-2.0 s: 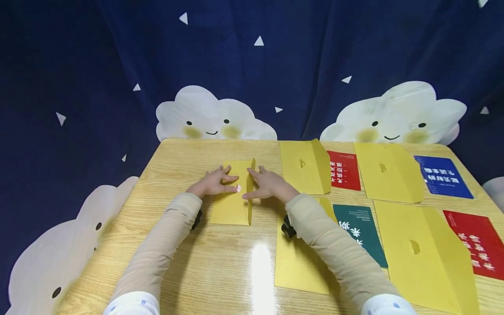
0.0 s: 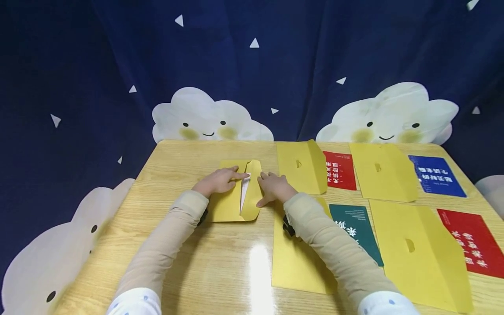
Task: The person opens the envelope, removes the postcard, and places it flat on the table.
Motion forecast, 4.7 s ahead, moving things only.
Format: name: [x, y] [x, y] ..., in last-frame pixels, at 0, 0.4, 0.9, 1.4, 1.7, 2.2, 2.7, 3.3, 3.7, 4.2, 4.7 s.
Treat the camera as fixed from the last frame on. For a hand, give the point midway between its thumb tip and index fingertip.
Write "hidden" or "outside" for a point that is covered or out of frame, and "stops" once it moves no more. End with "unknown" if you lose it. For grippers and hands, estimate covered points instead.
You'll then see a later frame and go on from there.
white postcard with red stripe: [244, 191] [244, 191] [243, 191] [245, 191] [245, 191] [245, 193] [247, 193] [251, 192] [252, 192] stops

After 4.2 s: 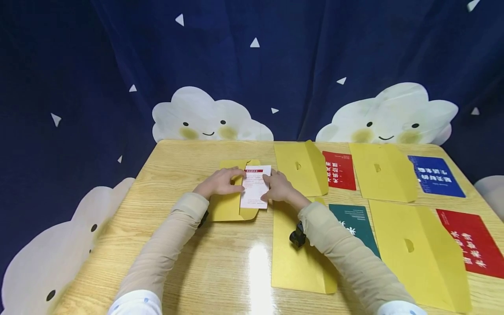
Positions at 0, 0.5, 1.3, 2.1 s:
white postcard with red stripe: [254, 187] [254, 188] [264, 180] [272, 178]
left hand: [248, 182] [247, 184] [248, 182] [236, 181]
right hand: [264, 186] [270, 182] [279, 178] [287, 175]

